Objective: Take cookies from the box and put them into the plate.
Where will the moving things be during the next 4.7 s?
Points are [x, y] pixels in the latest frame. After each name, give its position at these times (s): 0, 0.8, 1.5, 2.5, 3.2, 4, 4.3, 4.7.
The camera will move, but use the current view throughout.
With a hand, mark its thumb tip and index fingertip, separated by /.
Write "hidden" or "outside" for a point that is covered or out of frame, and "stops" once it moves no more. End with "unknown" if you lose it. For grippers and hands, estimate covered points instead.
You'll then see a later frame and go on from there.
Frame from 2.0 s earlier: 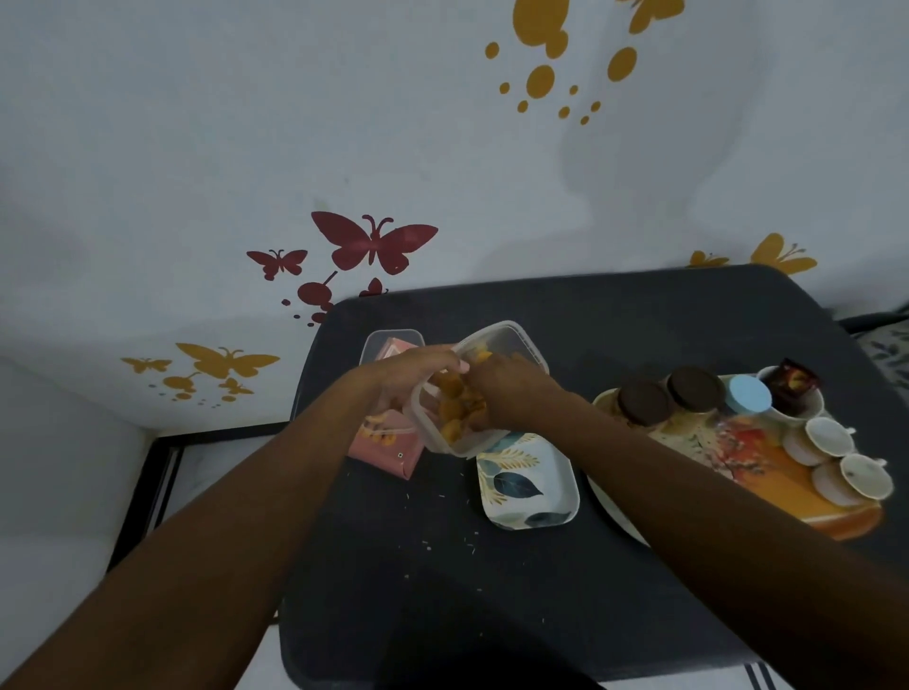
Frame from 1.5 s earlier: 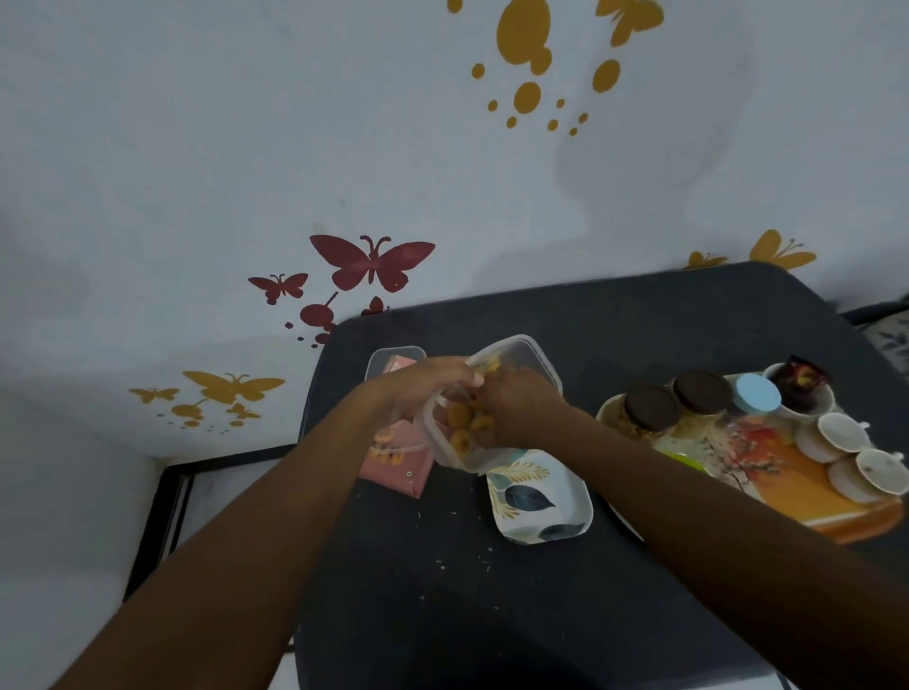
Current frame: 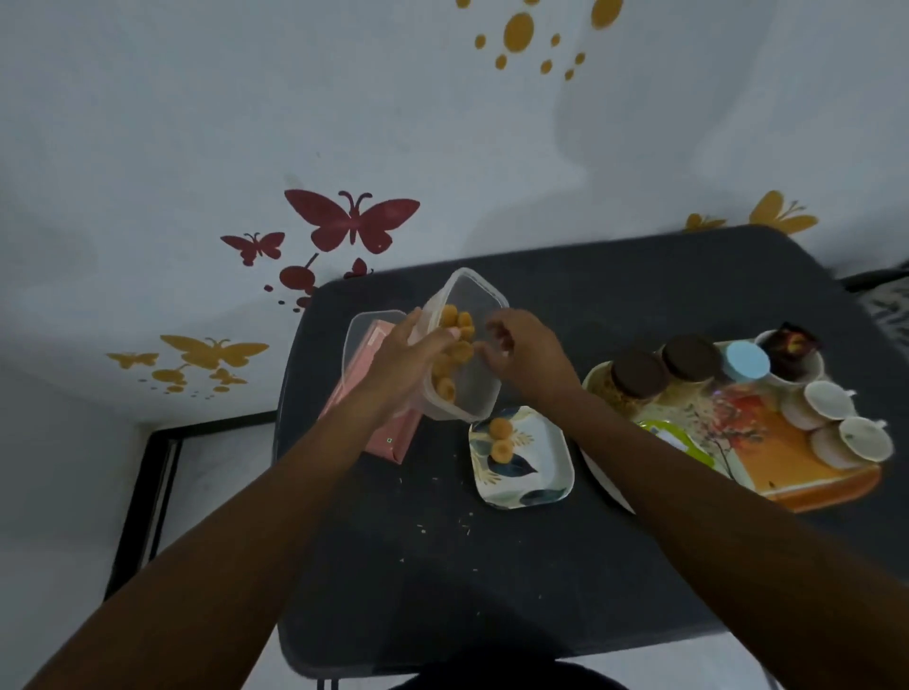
clear rounded plastic tub: [462, 346] [492, 378] [494, 372] [423, 308] [416, 310] [331, 326] [335, 322] [390, 334]
clear rounded plastic lid: [371, 351] [371, 351] [371, 351] [371, 351] [371, 351] [367, 364] [405, 328] [371, 327]
handful of coconut macaroons: hidden hidden [494, 380] [528, 373] [488, 436] [498, 456] stops
left hand: [458, 330]/[446, 308] [491, 349]/[477, 332] [502, 345]/[479, 320] [418, 292]/[397, 281] [410, 303]/[385, 287] [310, 321]/[286, 317] [312, 318]/[296, 315] [376, 324]/[377, 318]
right hand: [476, 344]/[479, 331] [462, 394]/[468, 345] [478, 389]/[476, 344] [504, 392]/[517, 368] [493, 443]/[492, 429] [416, 390]/[421, 399] [468, 359]/[460, 356] [447, 340]/[439, 351]

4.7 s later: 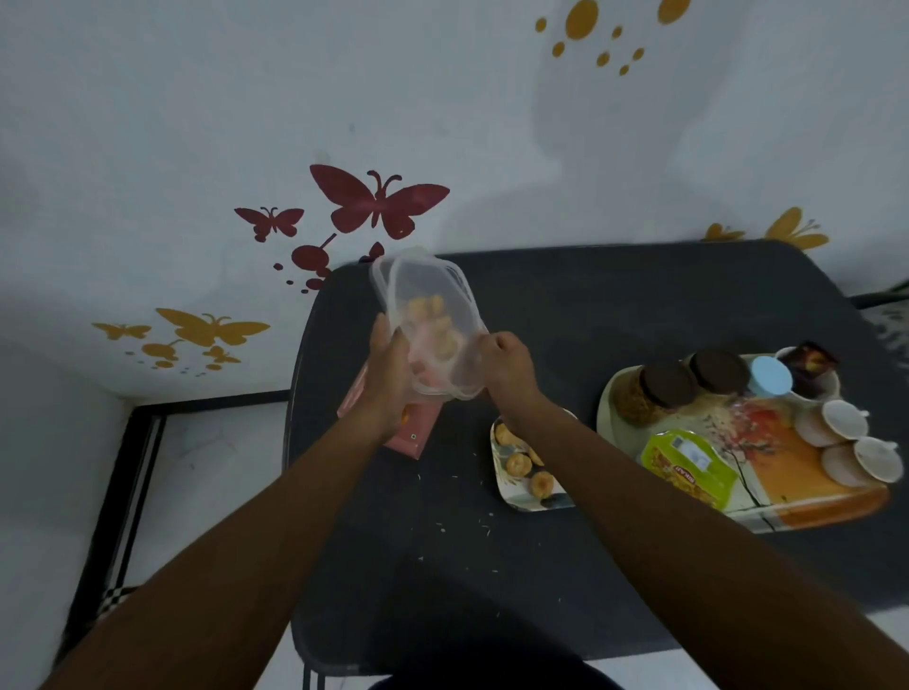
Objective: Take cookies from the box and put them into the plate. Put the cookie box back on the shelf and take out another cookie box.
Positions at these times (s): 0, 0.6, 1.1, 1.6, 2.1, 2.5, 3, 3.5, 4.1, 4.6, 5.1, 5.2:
clear rounded plastic tub: [429, 327] [446, 319] [449, 312] [441, 306] [460, 338] [490, 338] [525, 341] [500, 374] hidden hidden hidden hidden
clear rounded plastic lid: [433, 323] [451, 317] [453, 306] [445, 300] [462, 331] [494, 332] [526, 335] [501, 362] hidden hidden hidden hidden
pink coconut macaroons box: [402, 405] [402, 405] [402, 405] [402, 405] [402, 405] [408, 381] [404, 375] [427, 371] [689, 346] outside outside outside
left hand: [418, 315]/[414, 309] [422, 312]/[395, 304] [433, 317]/[417, 307] [391, 282]/[384, 281] [387, 298]/[401, 319] [423, 408]/[386, 389] [386, 394]/[376, 366] [398, 357]/[381, 357] [606, 289]/[590, 285] outside outside outside
right hand: [487, 336]/[478, 348] [509, 333]/[499, 346] [463, 321]/[458, 321] [485, 295]/[478, 302] [506, 303]/[505, 311] [539, 316]/[551, 320] [551, 319]/[589, 325] [495, 339]/[499, 347] [735, 341]/[715, 355] outside outside outside

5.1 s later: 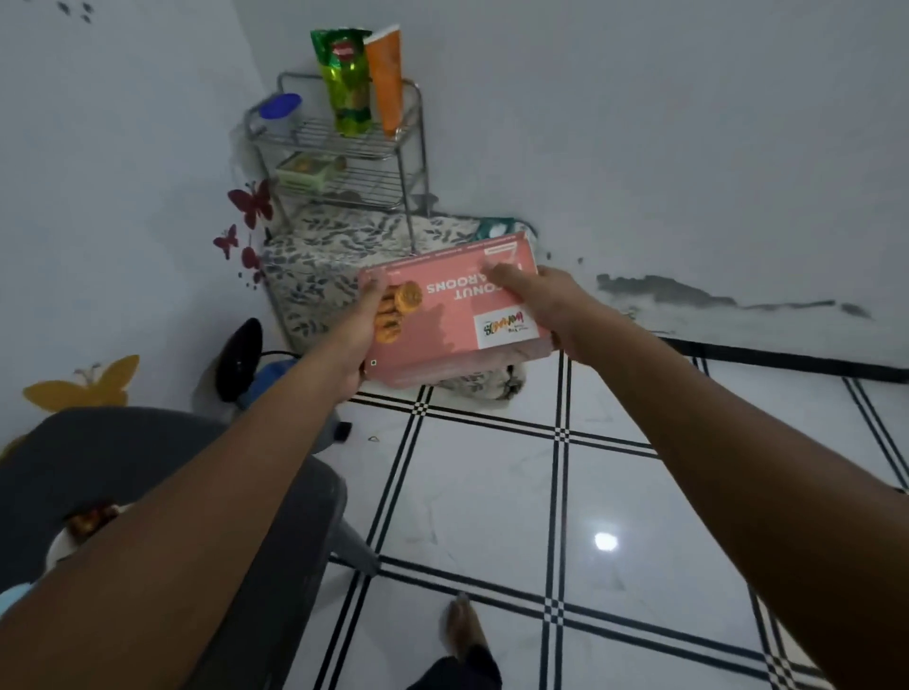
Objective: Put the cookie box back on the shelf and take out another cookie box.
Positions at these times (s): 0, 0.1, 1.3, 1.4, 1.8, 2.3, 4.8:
pink coconut macaroons box: [453, 309] [474, 282] [342, 201] [339, 199] [348, 169] [373, 162] [382, 171]
left hand: [386, 271]/[415, 300] [416, 247]/[441, 275] [308, 193]/[327, 208] [308, 194]/[324, 207] [331, 177]/[329, 195] [357, 170]/[361, 181] [276, 171]/[279, 175]
right hand: [485, 262]/[495, 285] [504, 237]/[513, 261] [357, 174]/[392, 182] [352, 181]/[384, 188] [342, 177]/[354, 175] [367, 176]/[373, 172] [307, 175]/[318, 173]

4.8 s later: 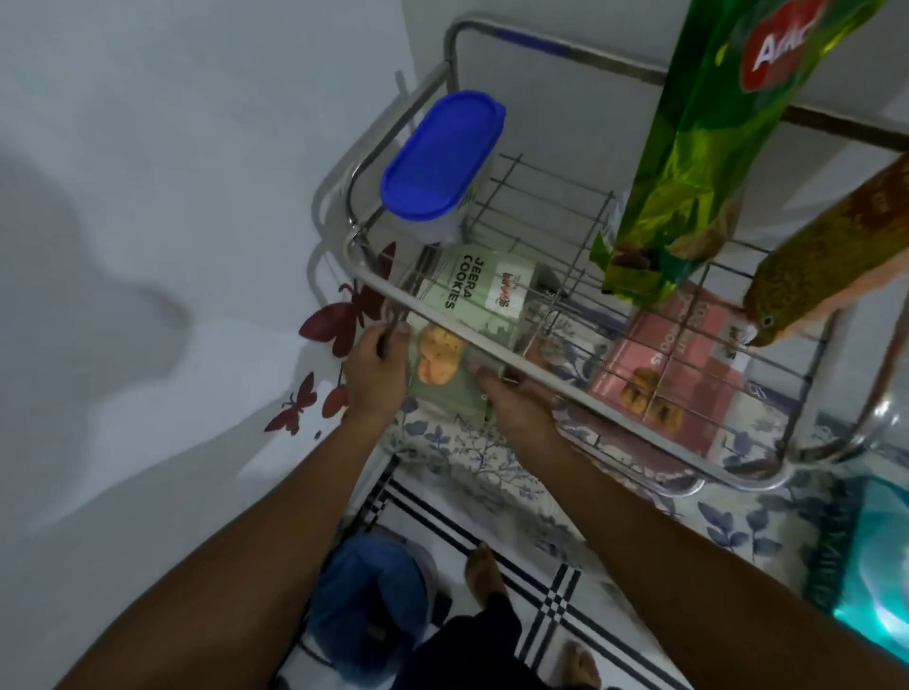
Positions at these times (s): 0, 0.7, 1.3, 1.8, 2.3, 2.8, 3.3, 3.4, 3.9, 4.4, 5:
green jeera cookies box: [463, 327] outside hidden hidden hidden hidden hidden hidden hidden hidden hidden
left hand: [399, 329]/[405, 335] outside unknown
right hand: [471, 366]/[498, 342] outside unknown

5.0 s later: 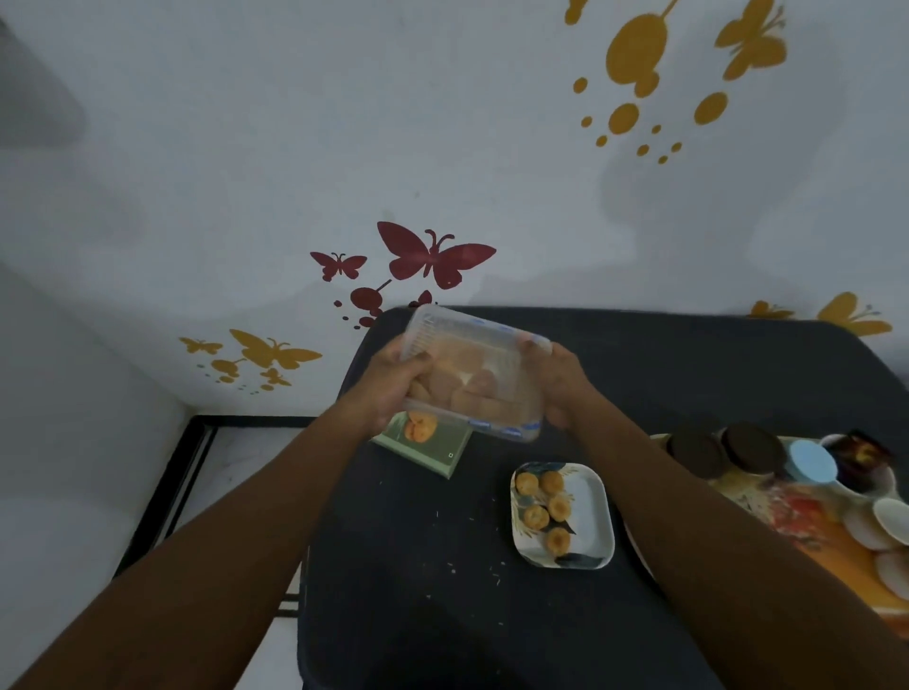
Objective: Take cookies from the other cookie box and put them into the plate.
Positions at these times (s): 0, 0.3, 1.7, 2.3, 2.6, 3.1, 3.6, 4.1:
clear rectangular cookie tray with blue tape: [472, 377] [456, 375] [425, 389] [419, 388] [414, 384] [402, 404] [348, 370] [439, 382]
clear rectangular plastic lid: [473, 371] [457, 370] [422, 383] [416, 381] [413, 374] [447, 338] [479, 390] [446, 420]
left hand: [431, 354]/[437, 343] [417, 352]/[420, 340] [384, 363]/[387, 350] [379, 360]/[381, 349] [372, 365]/[373, 357] [358, 396]/[365, 397] [306, 392]/[300, 385] [392, 376]/[400, 363]
right hand: [521, 337]/[512, 342] [514, 331]/[512, 340] [475, 365]/[494, 358] [468, 369]/[490, 368] [444, 377]/[456, 378] [494, 352]/[483, 356] [504, 393]/[497, 398] [500, 385]/[491, 366]

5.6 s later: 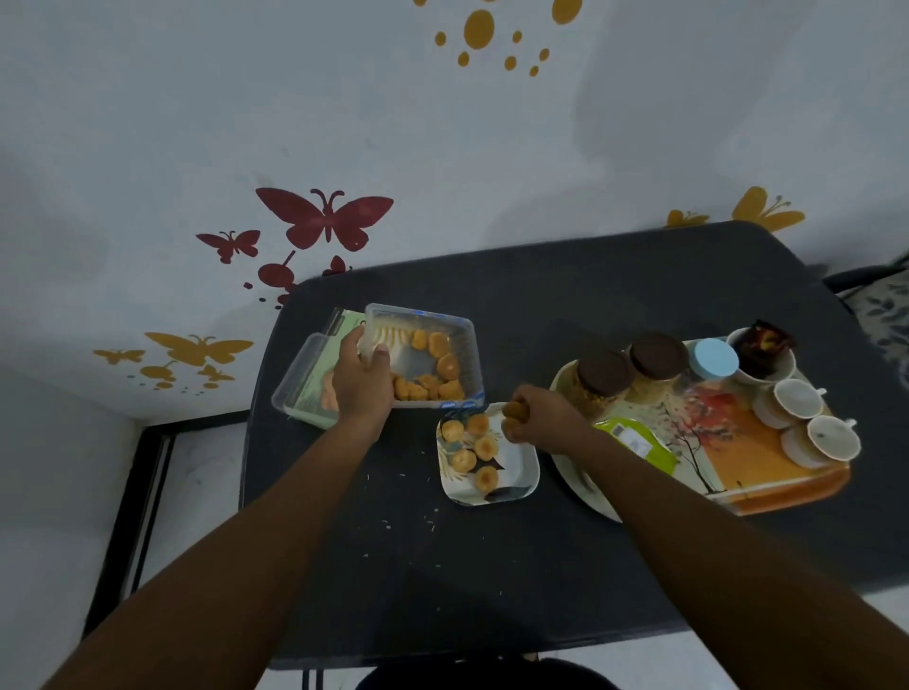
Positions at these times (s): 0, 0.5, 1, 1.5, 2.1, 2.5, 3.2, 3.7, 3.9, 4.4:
clear rectangular cookie tray with blue tape: [422, 357] [425, 362] [465, 366] [466, 370] [463, 367] [467, 371] [438, 351] [421, 356] [407, 343] [281, 348]
handful of jeera cookies: [514, 411] [498, 448] [498, 448] [498, 448] [498, 448] [498, 448] [498, 448] [498, 448] [498, 448] hidden
handful of jeera cookies: hidden hidden hidden [484, 373] [478, 376] [480, 381] [523, 376] [508, 449] [503, 442] [503, 442]
left hand: [375, 345]/[359, 326] [386, 348]/[371, 325] [417, 340]/[414, 323] [419, 341]/[416, 325] [420, 337]/[416, 321] [426, 339]/[421, 322] [396, 340]/[378, 320] [375, 346]/[356, 327] [358, 336]/[342, 319] [226, 361]/[205, 354]
right hand: [509, 430]/[517, 415] [493, 372]/[483, 352] [488, 379]/[477, 372] [495, 384]/[492, 358] [485, 396]/[485, 374] [488, 405]/[491, 381] [515, 377]/[531, 378] [508, 442]/[507, 418] [487, 404]/[491, 394] [379, 384]/[406, 391]

